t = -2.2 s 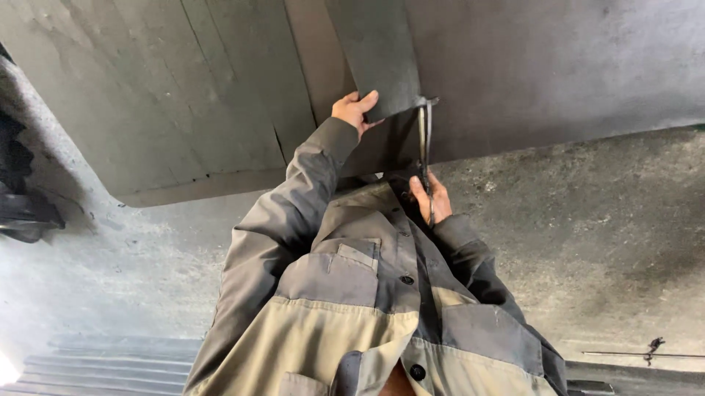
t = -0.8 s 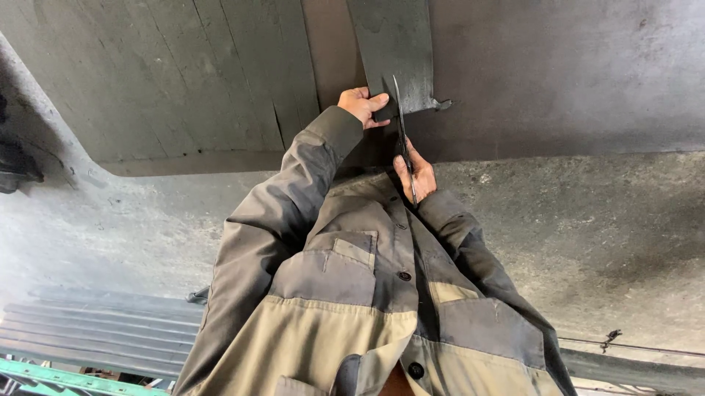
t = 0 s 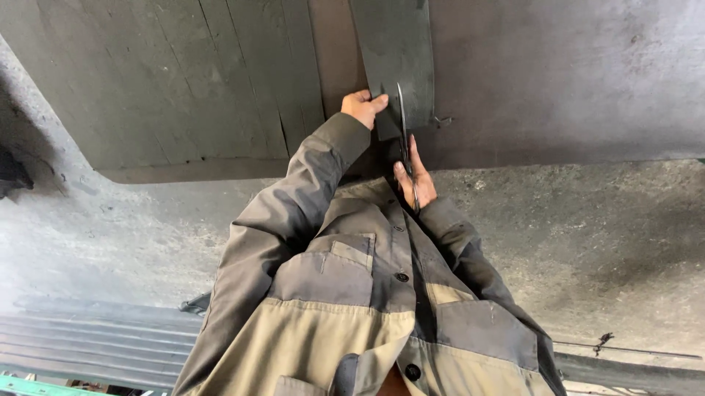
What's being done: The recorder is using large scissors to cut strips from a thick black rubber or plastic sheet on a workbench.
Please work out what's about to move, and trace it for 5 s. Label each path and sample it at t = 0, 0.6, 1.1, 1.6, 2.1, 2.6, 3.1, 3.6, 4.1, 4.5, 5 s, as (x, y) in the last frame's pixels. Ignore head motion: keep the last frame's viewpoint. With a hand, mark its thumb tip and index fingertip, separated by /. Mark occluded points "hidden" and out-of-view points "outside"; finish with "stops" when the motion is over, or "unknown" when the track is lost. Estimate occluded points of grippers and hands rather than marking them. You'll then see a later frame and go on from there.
large metal scissors: (405, 148) (403, 146) (402, 161) (404, 163) (398, 144) (396, 144) (398, 130) (395, 129) (400, 132) (400, 134) (404, 117)
wide dark rubber strip: (394, 64) (396, 71) (395, 71) (395, 77) (398, 78) (398, 78) (404, 77) (404, 79) (414, 76) (412, 77) (416, 73)
left hand: (385, 95)/(386, 94) (386, 114)/(388, 112) (383, 106)/(382, 102) (382, 111)/(382, 109) (382, 117)/(384, 115) (382, 116)/(384, 116) (382, 106)/(385, 108) (372, 73)/(371, 68) (386, 83)/(387, 78) (387, 87)/(387, 87) (388, 89)/(391, 91)
right hand: (396, 163)/(413, 135) (393, 159)/(407, 131) (395, 177)/(406, 151) (394, 184)/(404, 154) (386, 160)/(400, 128) (387, 160)/(400, 131) (386, 152)/(401, 118) (387, 151)/(397, 120) (394, 154)/(405, 124) (397, 157)/(405, 127) (394, 136)/(402, 108)

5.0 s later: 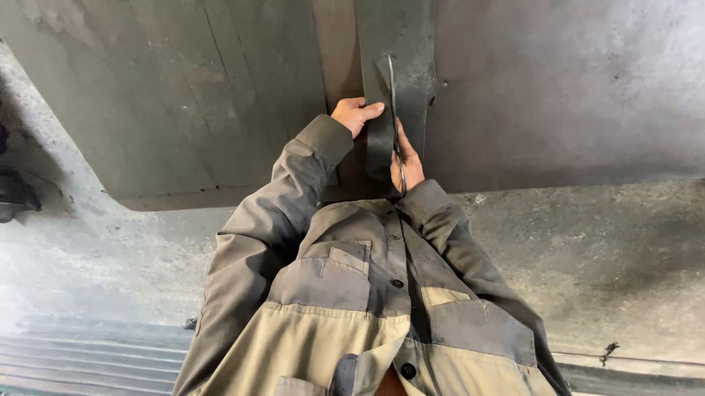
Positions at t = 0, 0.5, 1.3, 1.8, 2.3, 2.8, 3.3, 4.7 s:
large metal scissors: (395, 130) (394, 134) (393, 146) (398, 126) (392, 125) (395, 119) (392, 106) (392, 86)
left hand: (380, 104)/(382, 105) (381, 113)/(384, 114) (376, 91)/(368, 94) (381, 97)/(384, 103) (381, 90)/(385, 90) (372, 66)/(373, 70) (373, 50)/(367, 54) (371, 51)/(372, 60)
right hand: (386, 149)/(394, 122) (385, 153)/(396, 122) (390, 166)/(398, 138) (387, 146)/(400, 114) (385, 146)/(397, 115) (381, 141)/(394, 108) (381, 128)/(395, 96) (376, 104)/(387, 70)

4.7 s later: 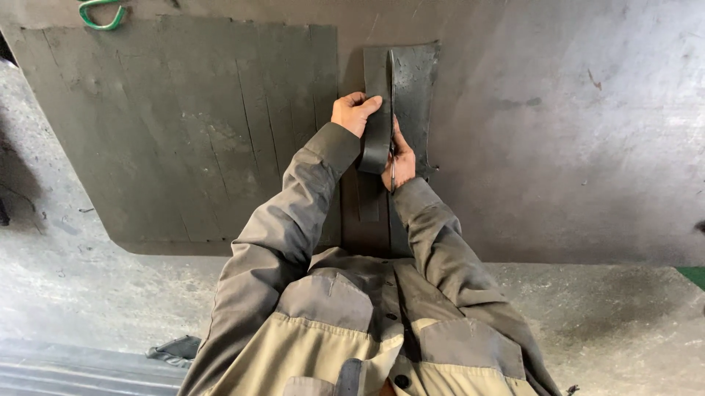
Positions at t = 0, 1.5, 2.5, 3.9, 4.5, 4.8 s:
large metal scissors: (393, 126) (397, 97) (404, 123) (436, 185) (431, 192) (426, 180)
wide dark rubber strip: (412, 121) (408, 185) (408, 185) (413, 92) (415, 97) (413, 98)
narrow dark rubber strip: (377, 126) (356, 173) (378, 142) (354, 105) stops
left hand: (378, 96)/(377, 104) (366, 172)/(352, 161) (380, 192)/(378, 170) (408, 121)/(409, 119) stops
right hand: (379, 141)/(389, 113) (381, 118)/(386, 113) (394, 142)/(400, 136) (425, 198)/(428, 182) (422, 210)/(425, 195) (417, 197)/(422, 180)

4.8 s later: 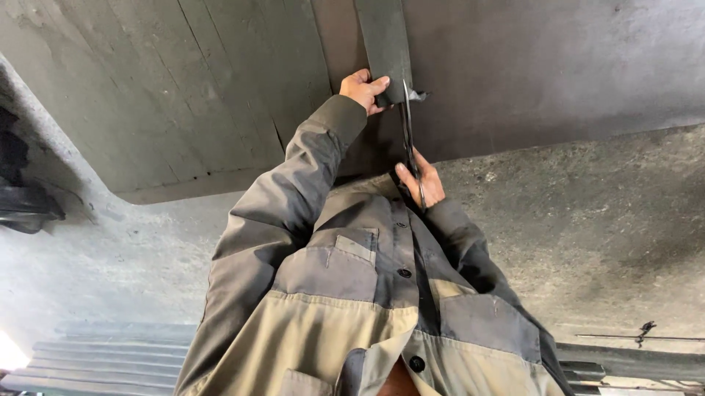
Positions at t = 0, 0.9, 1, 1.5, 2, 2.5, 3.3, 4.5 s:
large metal scissors: (410, 145) (407, 131) (406, 131) (402, 129) (403, 135) (404, 138) (410, 146) (405, 135)
wide dark rubber strip: (384, 51) (384, 50) (384, 50) (382, 52) (383, 54) (385, 64) (389, 65) (384, 80)
left hand: (385, 78)/(388, 77) (385, 83)/(387, 80) (386, 84)/(387, 81) (385, 85)/(385, 78) (382, 79)/(384, 78) (387, 110)/(388, 110) (389, 99)/(390, 98) (390, 119)/(393, 115)
right hand: (400, 167)/(409, 145) (396, 150)/(406, 131) (397, 149)/(405, 131) (394, 147)/(404, 124) (393, 154)/(409, 127) (394, 154)/(409, 125) (399, 164)/(413, 137) (397, 155)/(405, 127)

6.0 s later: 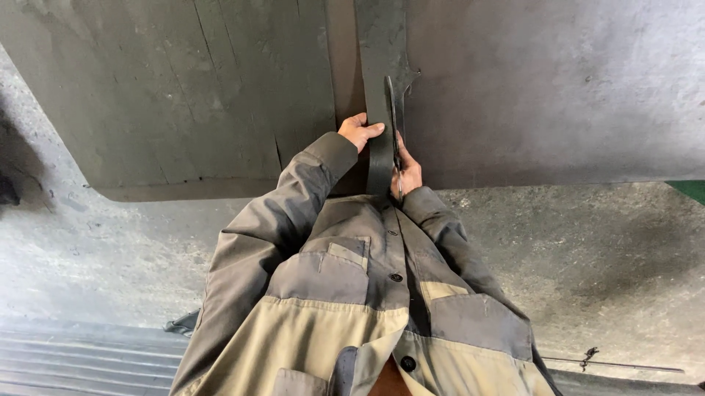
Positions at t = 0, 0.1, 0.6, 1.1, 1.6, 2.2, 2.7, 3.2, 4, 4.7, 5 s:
large metal scissors: (395, 141) (394, 142) (401, 146) (401, 134) (398, 134) (405, 108) (401, 114) (400, 114) (404, 86) (399, 91) (400, 75)
wide dark rubber strip: (380, 90) (379, 89) (388, 90) (387, 90) (386, 91) (389, 81) (386, 83) (384, 73) stops
left hand: (381, 124)/(383, 121) (380, 123)/(383, 121) (382, 94)/(373, 93) (384, 111)/(385, 115) (384, 82)/(384, 81) (388, 82)/(390, 86) (386, 84)/(389, 86) (378, 49)/(378, 55) (382, 60)/(383, 65) (378, 21)/(379, 28) (379, 28)/(379, 31)
right hand: (389, 157)/(396, 131) (390, 159)/(395, 132) (393, 161)/(404, 135) (395, 151)/(403, 125) (395, 153)/(402, 128) (397, 130)/(405, 100) (392, 129)/(401, 101) (390, 132)/(403, 105) (392, 105)/(403, 80) (393, 113)/(400, 82) (388, 94)/(398, 67)

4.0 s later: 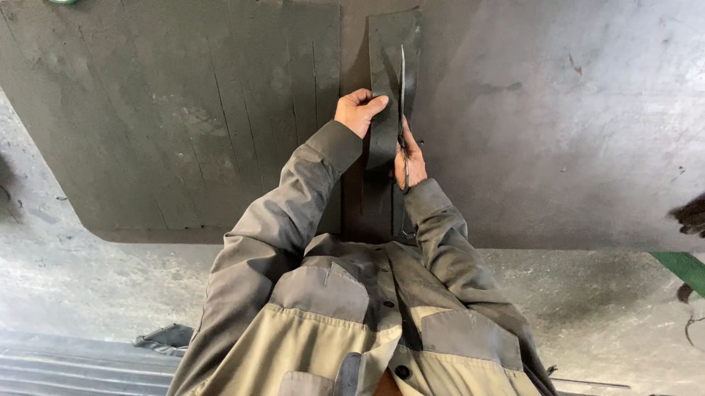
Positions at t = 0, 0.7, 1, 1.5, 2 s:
large metal scissors: (402, 121) (397, 124) (400, 111) (400, 103) (396, 93)
left hand: (384, 97)/(384, 101) (381, 62)/(381, 67) (382, 68)/(381, 70) (383, 71)/(383, 73) (376, 73)/(376, 72)
right hand: (391, 138)/(401, 115) (391, 144)/(398, 117) (388, 128)/(397, 103) (390, 123)/(401, 95) (388, 112)/(398, 87)

